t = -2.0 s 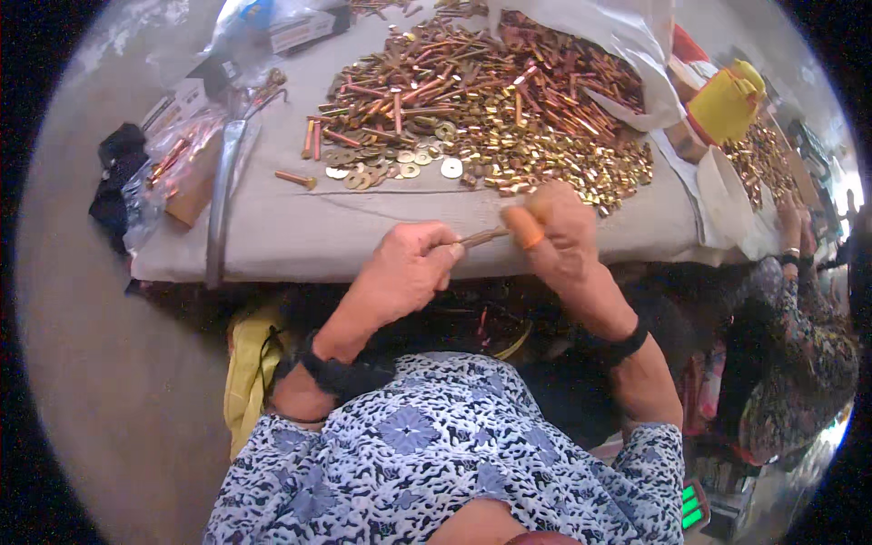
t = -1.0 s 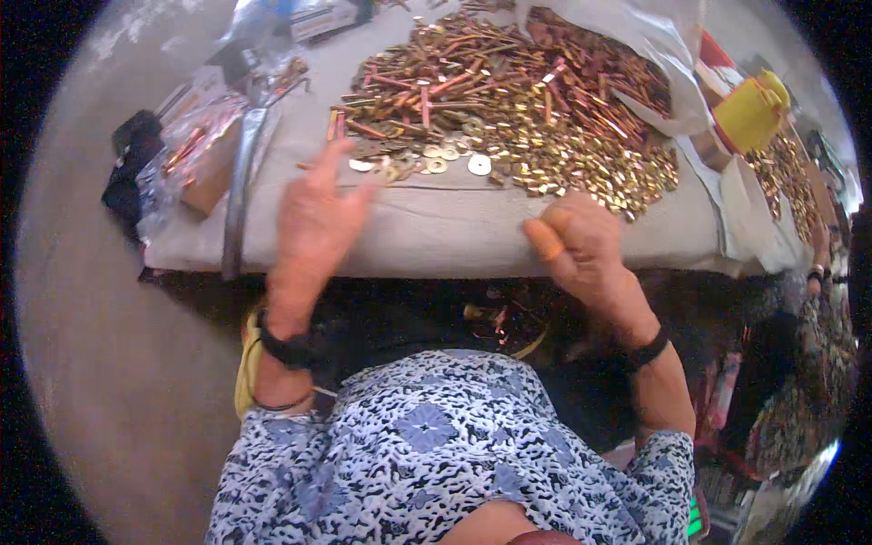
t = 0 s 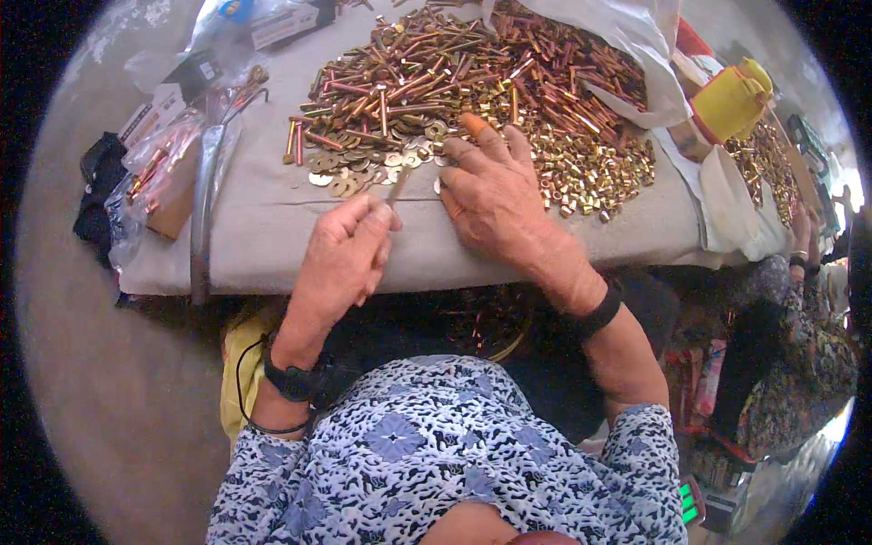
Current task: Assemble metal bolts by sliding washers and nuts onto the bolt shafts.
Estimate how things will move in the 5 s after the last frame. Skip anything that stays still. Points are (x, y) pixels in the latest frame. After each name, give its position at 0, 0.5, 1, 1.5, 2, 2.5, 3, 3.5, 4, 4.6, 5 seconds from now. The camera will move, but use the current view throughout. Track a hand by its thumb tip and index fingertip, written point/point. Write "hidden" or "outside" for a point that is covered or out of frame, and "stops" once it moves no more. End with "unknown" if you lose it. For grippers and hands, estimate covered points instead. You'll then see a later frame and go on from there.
copper-colored bolt: (396, 188) (450, 215) (463, 207) (477, 199) (481, 206) (483, 218) (485, 223) (483, 226) (480, 223) (477, 216) (484, 225)
flat metal washer: (440, 185) (433, 230) (447, 222) (463, 213) (463, 219) (464, 227) (465, 231) (463, 234) (460, 230) (457, 227) (464, 234)
left hand: (383, 210)/(392, 231) (428, 234)/(426, 244) (435, 215)/(447, 228) (454, 219)/(463, 233) (458, 225)/(463, 235) (457, 232)/(455, 239) (456, 236)/(452, 242) (452, 239)/(449, 243) (452, 234)/(454, 239) (453, 233)/(454, 245) (457, 239)/(457, 253)
right hand: (454, 189)/(448, 169) (479, 199)/(482, 184) (504, 199)/(513, 160) (620, 144)/(623, 140) (611, 144)/(613, 134) (553, 217)/(540, 197) (551, 216)/(541, 197) (548, 213)/(540, 204) (547, 220)/(538, 207) (531, 233)/(532, 224) (524, 233)/(513, 214)

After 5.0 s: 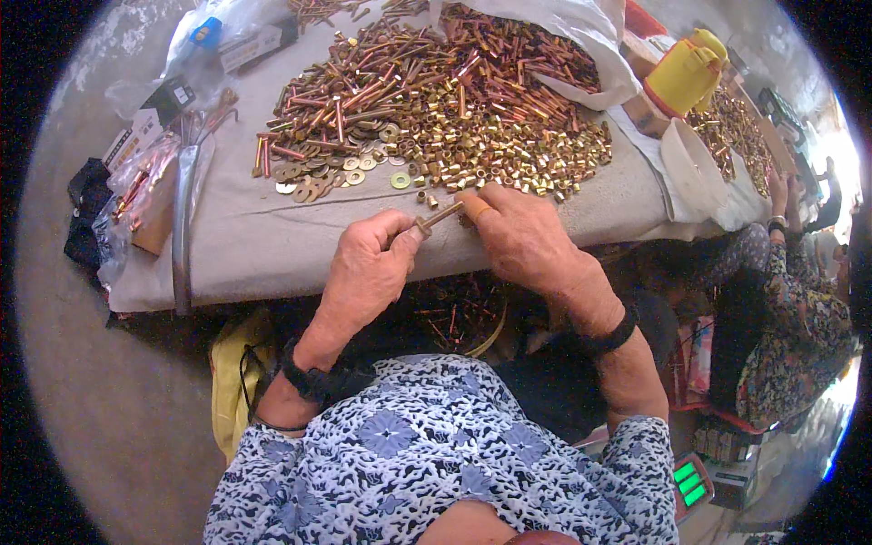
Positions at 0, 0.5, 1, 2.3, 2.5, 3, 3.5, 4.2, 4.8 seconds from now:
copper-colored bolt: (440, 215) (444, 221) (452, 226) (497, 233) (525, 239) (555, 178) (519, 175) (496, 224) (489, 220)
copper-colored sleeve: (483, 203) (490, 195) (492, 193) (505, 231) (533, 237) (560, 176) (523, 172) (500, 222) (493, 219)
brass nut: hidden hidden hidden hidden (538, 165) (588, 168) (550, 174) (521, 216) (512, 215)
left hand: (416, 233)/(419, 247) (421, 237)/(425, 245) (426, 242)/(429, 255) (481, 240)/(482, 247) (509, 244)/(509, 250) (537, 177)/(535, 185) (508, 185)/(510, 190) (482, 231)/(480, 243) (474, 227)/(471, 230)
right hand: (485, 223)/(471, 205) (487, 212)/(492, 187) (497, 197)/(490, 171) (521, 171)/(539, 176) (536, 164)/(544, 163) (592, 162)/(589, 157) (566, 172)/(557, 172) (532, 215)/(526, 199) (522, 211)/(517, 211)

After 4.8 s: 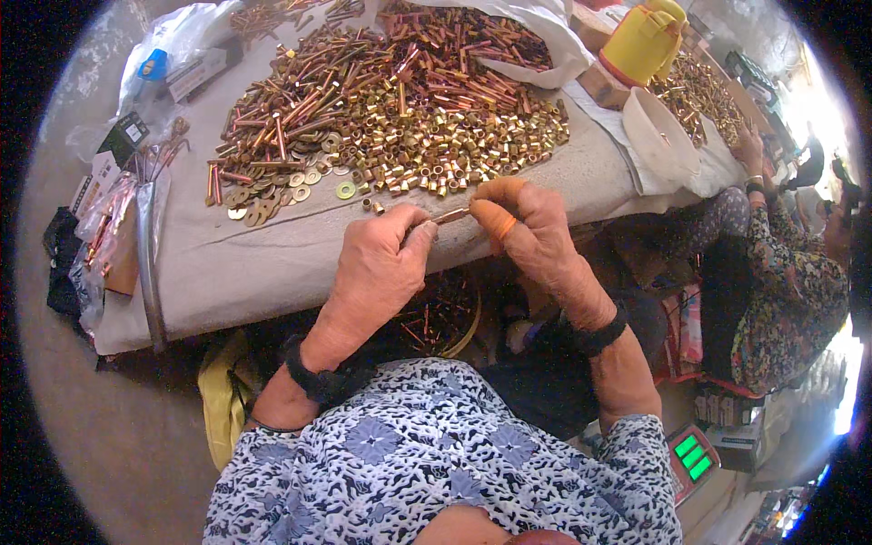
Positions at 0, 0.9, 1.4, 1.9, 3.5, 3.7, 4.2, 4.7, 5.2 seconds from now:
copper-colored bolt: (447, 218) (431, 221) (414, 215) (401, 216) (412, 220) (412, 222) (413, 213) (410, 221) (410, 224)
copper-colored sleeve: (451, 217) (434, 221) (417, 212) (404, 213) (415, 217) (415, 221) (416, 211) (413, 220) (412, 222)
brass nut: (470, 210) (454, 201) (445, 197) (429, 200) (435, 205) (436, 209) (437, 198) (427, 211) (432, 211)
left hand: (431, 228)/(430, 231) (421, 232)/(421, 247) (403, 222)/(403, 232) (387, 221)/(389, 234) (391, 235)/(396, 241) (395, 235)/(399, 240) (397, 229)/(401, 237) (397, 233)/(403, 240) (394, 238)/(402, 246)
right hand: (480, 205)/(476, 205) (467, 213)/(461, 198) (471, 205)/(453, 180) (448, 213)/(438, 197) (439, 210)/(437, 199) (446, 215)/(451, 199) (449, 200)/(456, 186) (440, 207)/(446, 198) (448, 212)/(455, 198)

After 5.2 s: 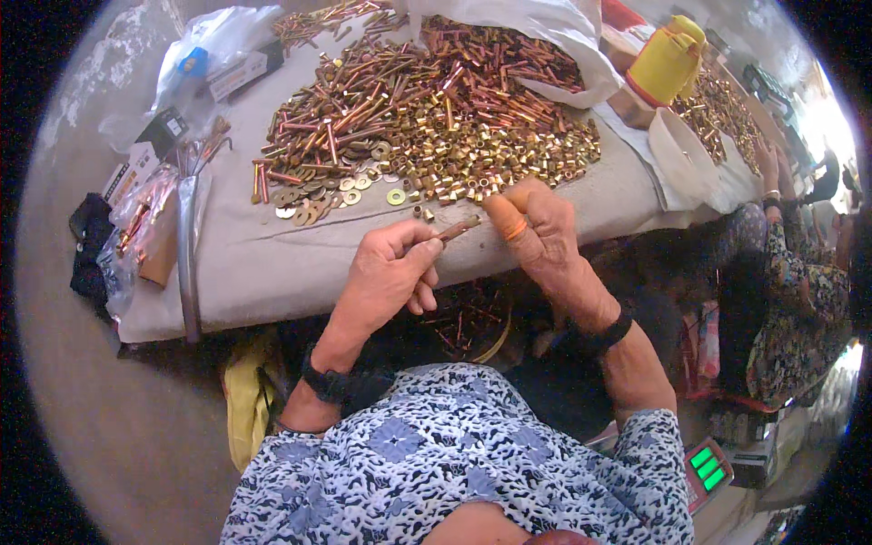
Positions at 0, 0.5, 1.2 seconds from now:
copper-colored bolt: (452, 232) (450, 240) (445, 251)
copper-colored sleeve: (454, 230) (451, 239) (447, 250)
brass nut: (473, 221) (472, 231) (458, 242)
left hand: (437, 243)/(443, 251) (437, 251)/(441, 258) (432, 261)/(436, 262)
right hand: (489, 222)/(495, 210) (479, 240)/(484, 225) (493, 219)/(508, 226)

